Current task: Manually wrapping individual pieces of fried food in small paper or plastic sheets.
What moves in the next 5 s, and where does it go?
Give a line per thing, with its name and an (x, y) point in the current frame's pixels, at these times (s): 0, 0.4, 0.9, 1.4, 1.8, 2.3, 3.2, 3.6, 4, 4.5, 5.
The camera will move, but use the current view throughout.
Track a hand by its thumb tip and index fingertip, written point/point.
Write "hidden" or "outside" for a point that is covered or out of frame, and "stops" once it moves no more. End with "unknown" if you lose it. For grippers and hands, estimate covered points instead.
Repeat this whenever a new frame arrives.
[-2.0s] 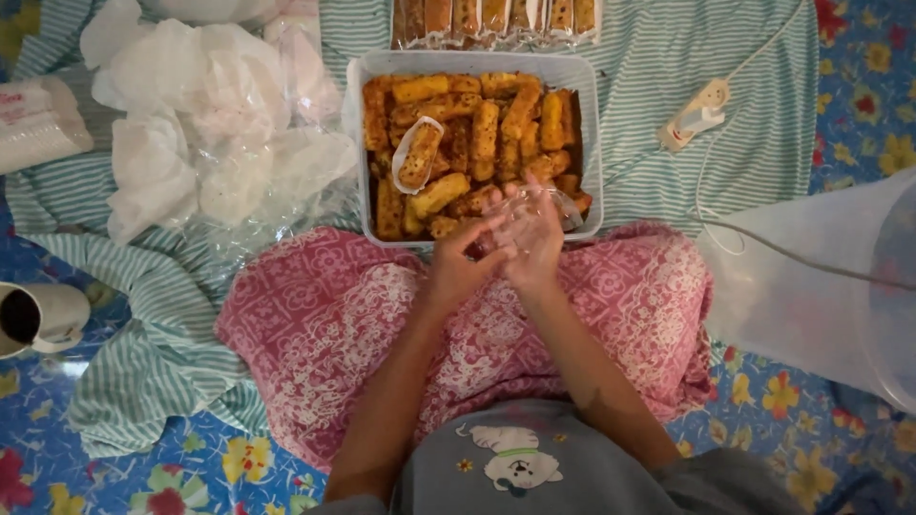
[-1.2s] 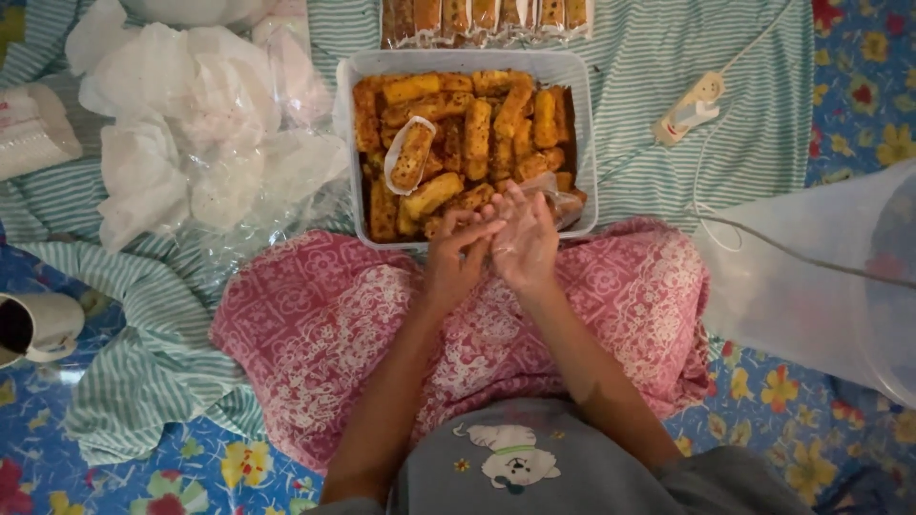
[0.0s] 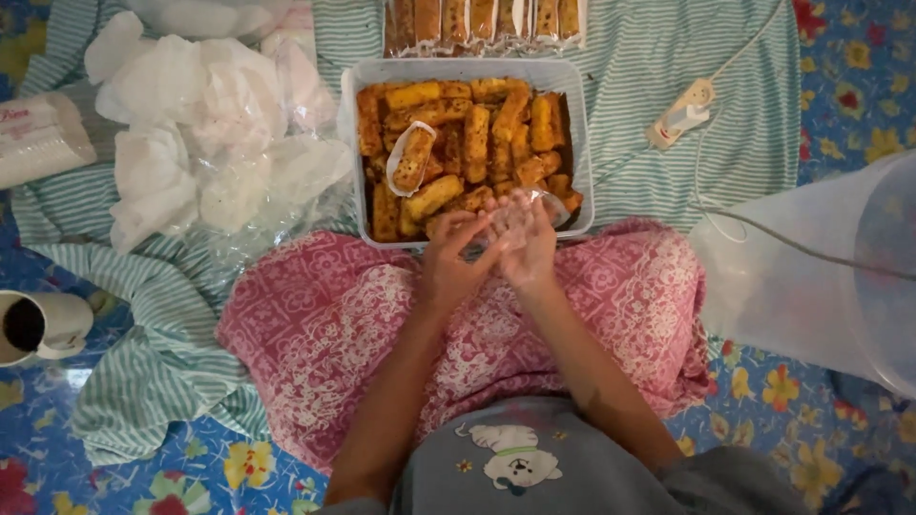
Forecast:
clear plastic wrapper bag: (527, 219) (547, 201) (560, 198) (565, 192) (571, 184) (563, 189) stops
fried food piece in white paper liner: (412, 159) (419, 155) (424, 152) (432, 150) (485, 231) (502, 242) (519, 226) (522, 226) (534, 216) (533, 202) (541, 205)
left hand: (501, 240)/(487, 215) (438, 185)/(395, 148) (432, 179)/(392, 147) (430, 168)/(417, 151) (482, 263)/(472, 226) (503, 267)/(486, 234) (535, 255)/(495, 218) (511, 266)/(486, 235) (519, 256)/(499, 227) (519, 247)/(495, 222) (524, 253)/(504, 228)
right hand: (542, 194)/(518, 191) (565, 177)/(544, 171) (584, 181)/(561, 172) (593, 173)/(571, 166) (593, 165)/(564, 158) (569, 179)/(534, 171) (564, 185)/(530, 170) (560, 177)/(530, 174) (543, 184)/(527, 175) (570, 175)/(524, 161) (548, 185)/(528, 176)

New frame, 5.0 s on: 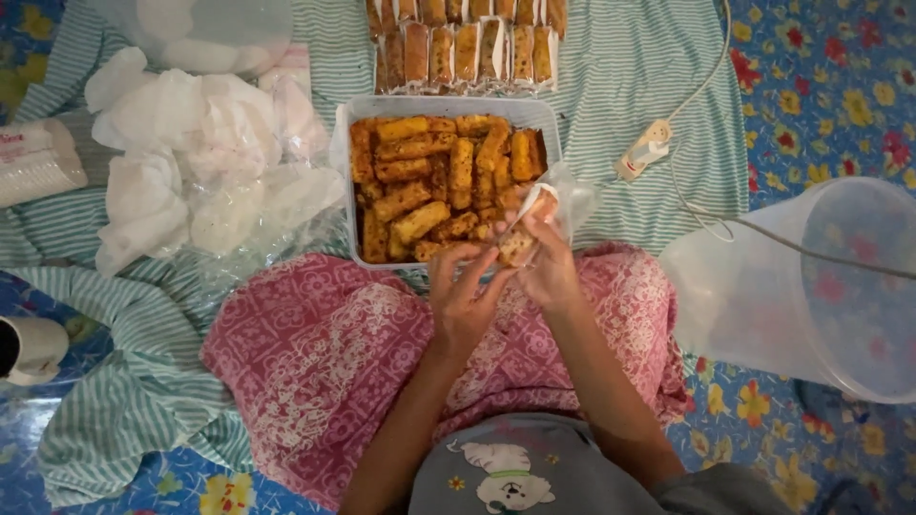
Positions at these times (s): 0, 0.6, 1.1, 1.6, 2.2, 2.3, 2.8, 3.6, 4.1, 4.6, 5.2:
clear plastic wrapper bag: (547, 210) (545, 211) (547, 211) (545, 211) (500, 276) (500, 280) (497, 285) (478, 267) (479, 271) (482, 273) (488, 268)
fried food piece in white paper liner: (528, 225) (535, 208) (539, 208) (536, 206) (500, 280) (500, 284) (491, 283) (478, 268) (479, 273) (482, 276) (486, 268)
left hand: (514, 269)/(496, 245) (515, 258)/(504, 236) (501, 242)/(507, 240) (519, 269)/(512, 253) (482, 279)/(480, 241) (483, 288)/(479, 249) (468, 265)/(466, 256) (452, 252)/(452, 251) (448, 253)/(446, 262) (444, 260)/(455, 252) (471, 287)/(456, 261)
right hand: (532, 209)/(513, 201) (511, 224)/(511, 221) (501, 237)/(507, 230) (509, 229)/(507, 232) (522, 323)/(504, 305) (523, 325)/(500, 311) (516, 309)/(486, 284) (494, 263)/(503, 274) (500, 261)/(519, 274) (504, 264)/(520, 274) (521, 251)/(523, 231)

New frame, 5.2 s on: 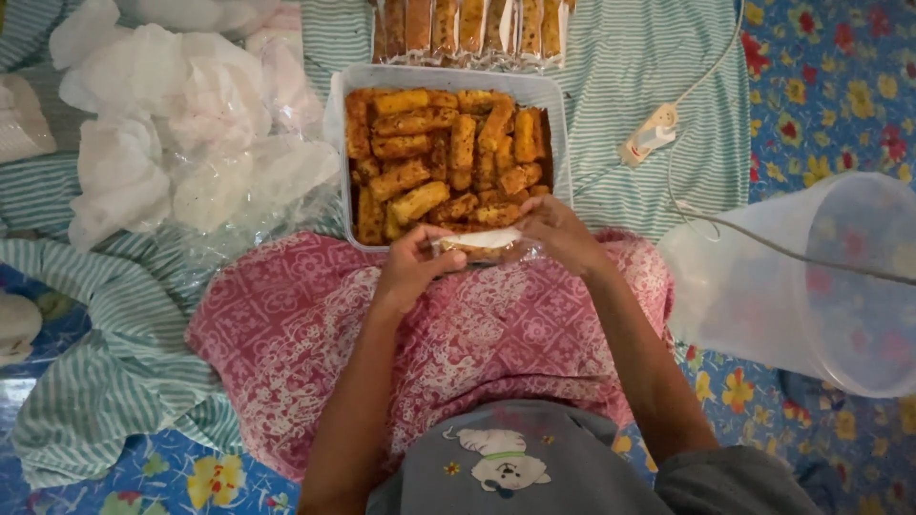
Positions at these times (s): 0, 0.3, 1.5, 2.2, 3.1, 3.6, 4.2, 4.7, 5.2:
clear plastic wrapper bag: (484, 245) (473, 214) (465, 242) (493, 247) (470, 249) (468, 241) (468, 230) (473, 224) (527, 119)
fried food piece in white paper liner: (482, 245) (462, 220) (471, 252) (496, 248) (470, 249) (468, 241) (468, 230) (473, 224) (527, 119)
left hand: (467, 262)/(452, 236) (444, 240)/(434, 225) (448, 234)/(442, 234) (464, 249)/(482, 213) (447, 241)/(467, 226) (449, 239)/(464, 222) (456, 239)/(471, 227) (457, 231)/(454, 234) (450, 217)/(453, 211)
right hand: (518, 229)/(520, 209) (494, 244)/(498, 217) (459, 281)/(462, 239) (500, 269)/(488, 252) (459, 281)/(471, 234) (454, 249)/(463, 219) (468, 221)/(472, 203) (473, 217)/(470, 204) (532, 100)/(528, 103)

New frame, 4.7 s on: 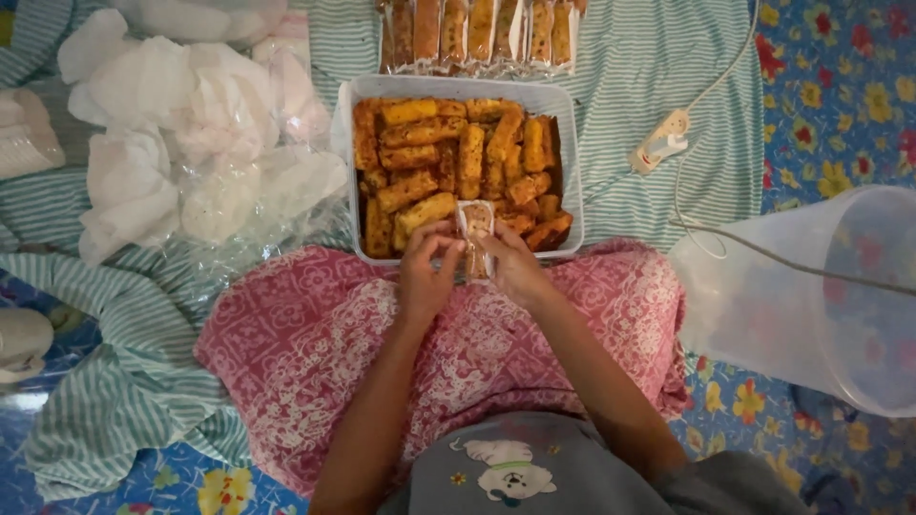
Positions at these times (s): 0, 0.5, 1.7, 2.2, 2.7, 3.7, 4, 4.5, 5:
clear plastic wrapper bag: (477, 236) (533, 128) hidden hidden hidden hidden hidden hidden hidden
fried food piece in white paper liner: (477, 236) (533, 128) hidden hidden hidden hidden hidden hidden hidden
left hand: (461, 243)/(458, 246) (454, 231)/(456, 223) (467, 216)/(463, 214) (468, 214)/(462, 208) (467, 212)/(463, 209) (486, 218)/(460, 161) (440, 208)/(448, 173) (539, 260)/(538, 191) (494, 199)/(497, 159)
right hand: (477, 229)/(474, 215) (539, 108)/(534, 110) unknown

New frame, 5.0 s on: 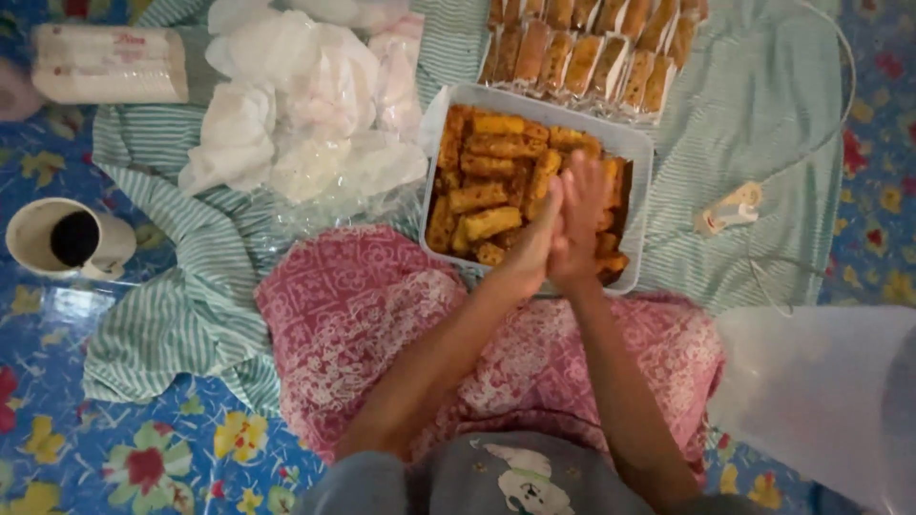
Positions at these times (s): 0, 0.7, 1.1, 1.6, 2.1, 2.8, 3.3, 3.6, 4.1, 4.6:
left hand: (578, 208)/(582, 180) (383, 206)/(350, 182) (366, 203)/(360, 193) (360, 193)/(359, 200) (334, 186)/(303, 170) (363, 178)/(344, 173) (369, 193)/(370, 194) (338, 179)/(321, 165) (335, 163)/(301, 154) (315, 156)/(305, 148)
right hand: (549, 245)/(563, 171) (567, 255)/(588, 226) (570, 256)/(586, 229) (569, 257)/(581, 237) stops

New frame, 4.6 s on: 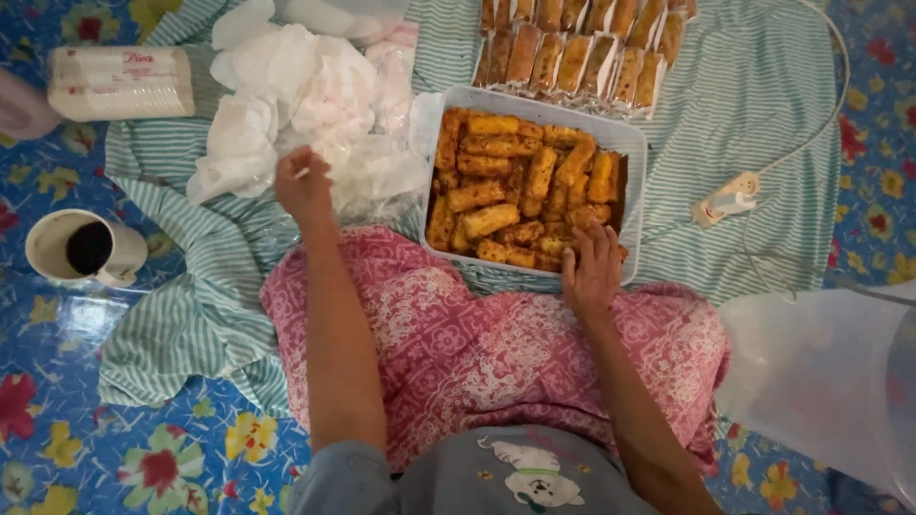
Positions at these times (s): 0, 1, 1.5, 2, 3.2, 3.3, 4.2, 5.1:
white oval paper liner: hidden hidden hidden (370, 147) (507, 224) (491, 227) (442, 199) (426, 198)
left hand: (316, 156)/(306, 149) (225, 177)/(207, 171) (274, 152)/(276, 146) (364, 176)/(357, 169) (469, 216)/(484, 214) (460, 211)/(483, 209) (417, 190)/(450, 174) (396, 192)/(430, 170)
right hand: (568, 246)/(574, 230) (562, 246)/(566, 229) (562, 244)/(567, 228) (560, 245)/(569, 231) (515, 229)/(523, 222) (499, 232)/(509, 220) (601, 238)/(606, 224) (550, 235)/(544, 229)

